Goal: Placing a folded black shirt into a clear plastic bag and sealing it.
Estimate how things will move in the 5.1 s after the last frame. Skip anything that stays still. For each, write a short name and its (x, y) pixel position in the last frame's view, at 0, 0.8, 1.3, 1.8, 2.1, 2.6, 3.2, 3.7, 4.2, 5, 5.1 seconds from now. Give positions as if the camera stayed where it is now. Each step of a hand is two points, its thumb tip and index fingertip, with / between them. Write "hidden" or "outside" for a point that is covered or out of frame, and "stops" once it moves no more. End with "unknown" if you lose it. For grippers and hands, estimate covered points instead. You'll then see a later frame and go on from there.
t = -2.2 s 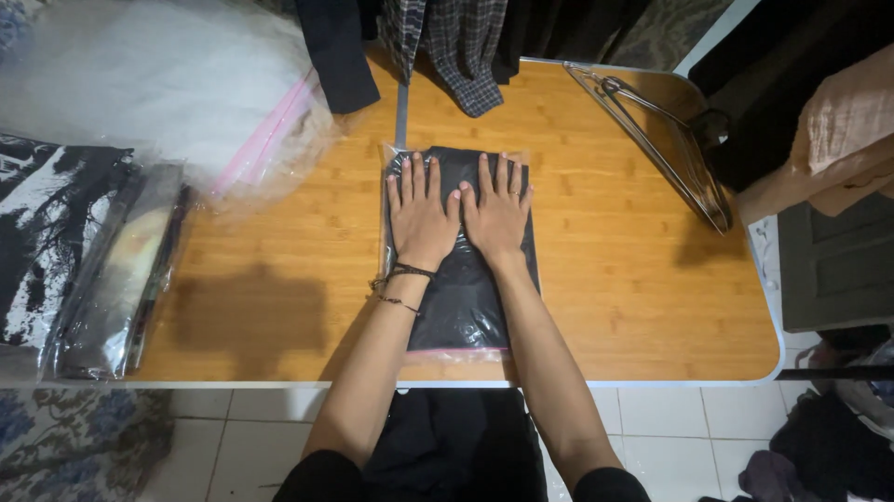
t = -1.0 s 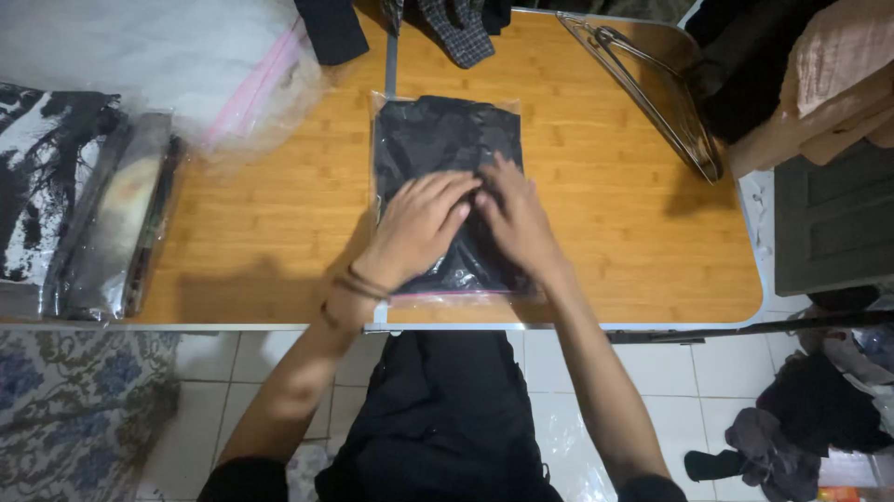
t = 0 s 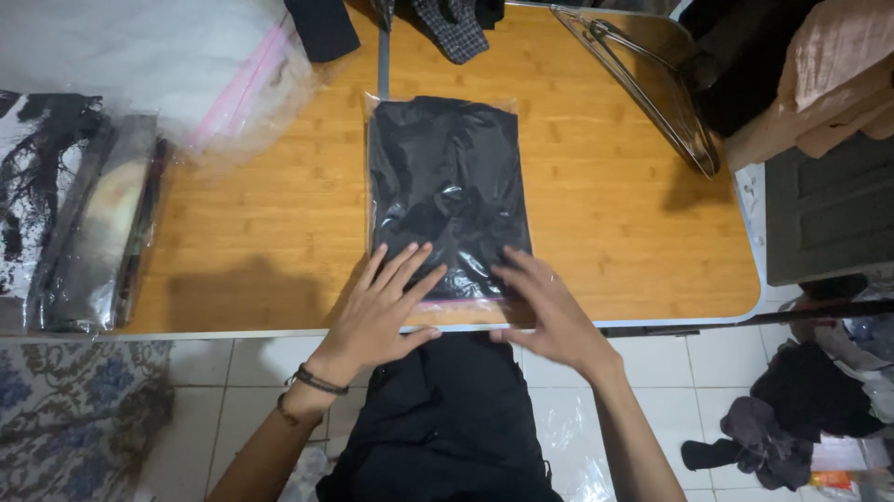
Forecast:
clear zip bag with folded black shirt: (447, 202) (462, 217) (501, 186) (460, 8) (450, 117) (430, 179) (429, 182) (419, 185) (413, 192) stops
left hand: (439, 328)/(446, 267) (399, 277)/(419, 257) (414, 36)/(403, 27) unknown
right hand: (492, 325)/(497, 266) (563, 266)/(552, 252) (712, 0)/outside outside (555, 125)/(549, 117) (514, 282)/(504, 269) (493, 295)/(497, 281) (396, 310)/(399, 303) (356, 327)/(350, 340) (373, 307)/(368, 325) (372, 306)/(370, 322)

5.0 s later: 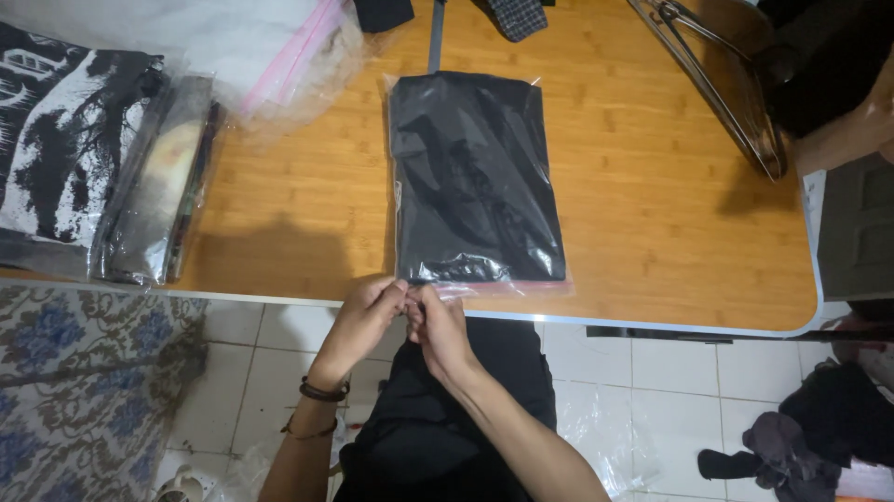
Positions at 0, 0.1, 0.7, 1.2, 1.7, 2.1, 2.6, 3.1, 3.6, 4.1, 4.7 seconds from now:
clear zip bag with folded black shirt: (475, 181) (474, 181) (492, 159) (530, 167) (490, 176) (454, 213) (447, 223) (443, 230) (448, 226) stops
left hand: (402, 282)/(402, 308) (403, 283)/(403, 306) (489, 279)/(502, 289) (608, 279)/(601, 277) (503, 225)/(490, 176) (529, 139)/(517, 121) (552, 119)/(546, 124) (550, 124)/(549, 113) (551, 127)/(548, 133) (553, 115)/(543, 126) (553, 113)/(542, 119)
right hand: (415, 291)/(409, 308) (415, 290)/(412, 306) (506, 257)/(500, 269) (632, 224)/(622, 239) (611, 167)/(598, 187) (551, 137)/(553, 157) (550, 133)/(546, 147) (550, 142)/(546, 143) (548, 143)/(540, 145) (551, 134)/(545, 140) (551, 139)/(547, 142)

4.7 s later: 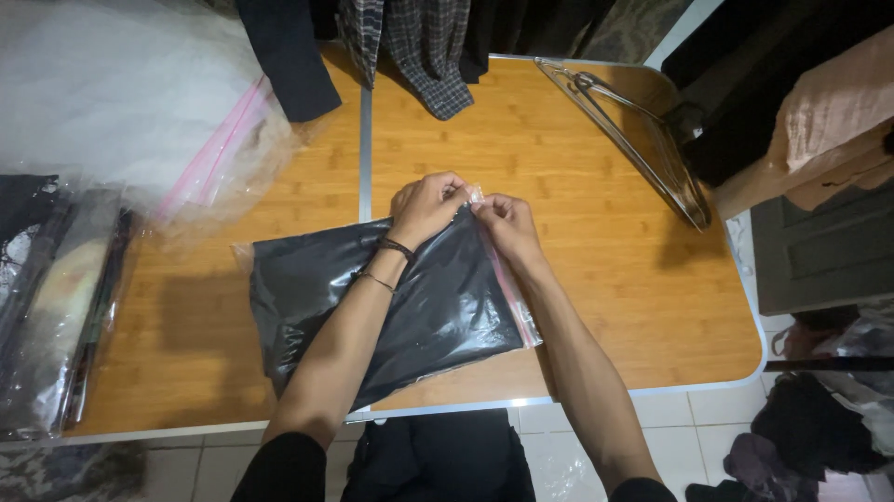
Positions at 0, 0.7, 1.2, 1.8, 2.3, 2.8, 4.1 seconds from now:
left hand: (472, 188)/(463, 192) (472, 193)/(466, 192) (475, 194)/(469, 191) (471, 193)/(468, 195) (471, 191)/(465, 190) (473, 192)/(467, 191) (484, 211)/(471, 197)
right hand: (475, 207)/(472, 210) (479, 207)/(475, 208) (477, 203)/(472, 208) (479, 218)/(482, 230) (483, 222)/(482, 231) (485, 220)/(490, 234) (483, 217)/(483, 230)

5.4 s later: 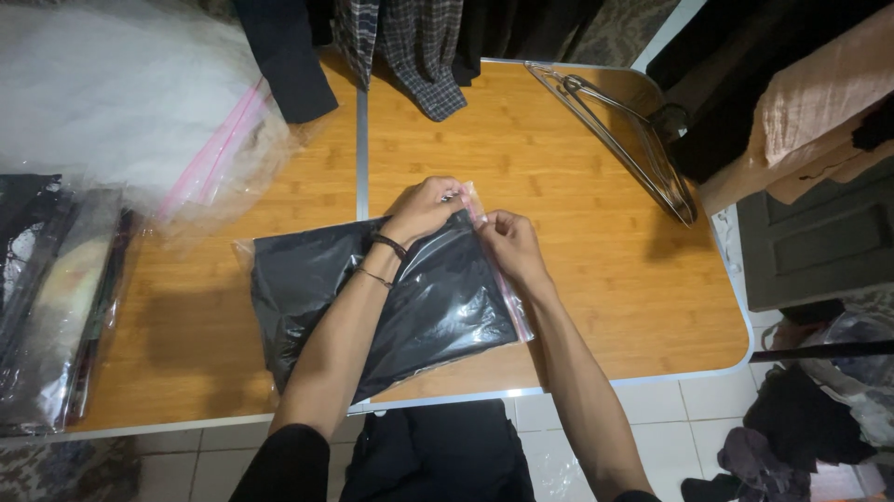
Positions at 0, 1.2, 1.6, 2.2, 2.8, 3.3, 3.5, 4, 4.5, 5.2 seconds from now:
right hand: (478, 223)/(474, 230) (475, 211)/(471, 222) (476, 213)/(473, 222) (476, 214)/(476, 224) (477, 217)/(474, 220) (478, 216)/(472, 223) (480, 226)/(475, 227) (482, 226)/(483, 238) (483, 235)/(482, 245) (491, 255)/(494, 271)

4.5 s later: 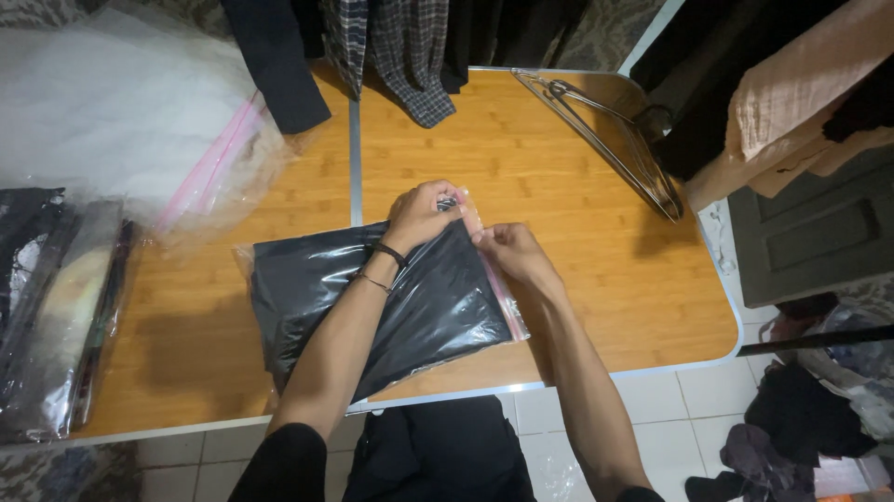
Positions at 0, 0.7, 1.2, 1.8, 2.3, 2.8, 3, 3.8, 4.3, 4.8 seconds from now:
clear zip bag with folded black shirt: (380, 298) (378, 299) (378, 297) (378, 299) (378, 297) (378, 297) (376, 297) (377, 296) (381, 281) (468, 131)
left hand: (463, 210)/(457, 198) (464, 210)/(457, 198) (465, 210)/(457, 196) (466, 210)/(458, 197) (466, 211)/(459, 197) (467, 211)/(459, 198) (466, 211)/(460, 198) (466, 211)/(459, 197) (464, 187)/(461, 179) (401, 71)/(394, 72)
right hand: (475, 237)/(475, 247) (484, 256)/(488, 271) (489, 257)/(485, 268) (490, 272)/(495, 286) (494, 282)/(498, 294) (496, 295)/(508, 309) (500, 305)/(513, 321) (511, 326)/(517, 330) (503, 321)/(506, 310) (601, 164)/(611, 150)

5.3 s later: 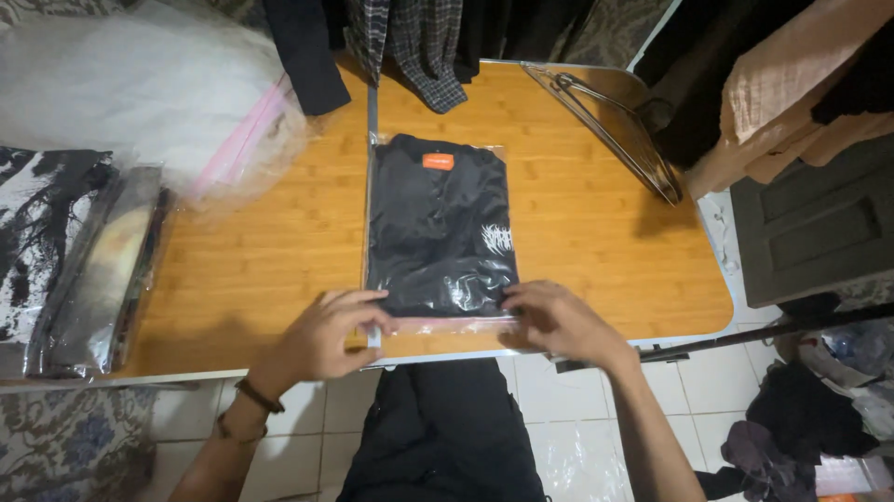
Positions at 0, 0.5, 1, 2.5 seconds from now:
clear zip bag with folded black shirt: (440, 231) (437, 228) (437, 228) (51, 188)
left hand: (380, 337)/(381, 325) (427, 167)/(410, 133) (422, 166)/(402, 135) (31, 227)/outside
right hand: (514, 324)/(507, 299) (449, 167)/(472, 142) (446, 163)/(468, 139) (186, 158)/(92, 81)

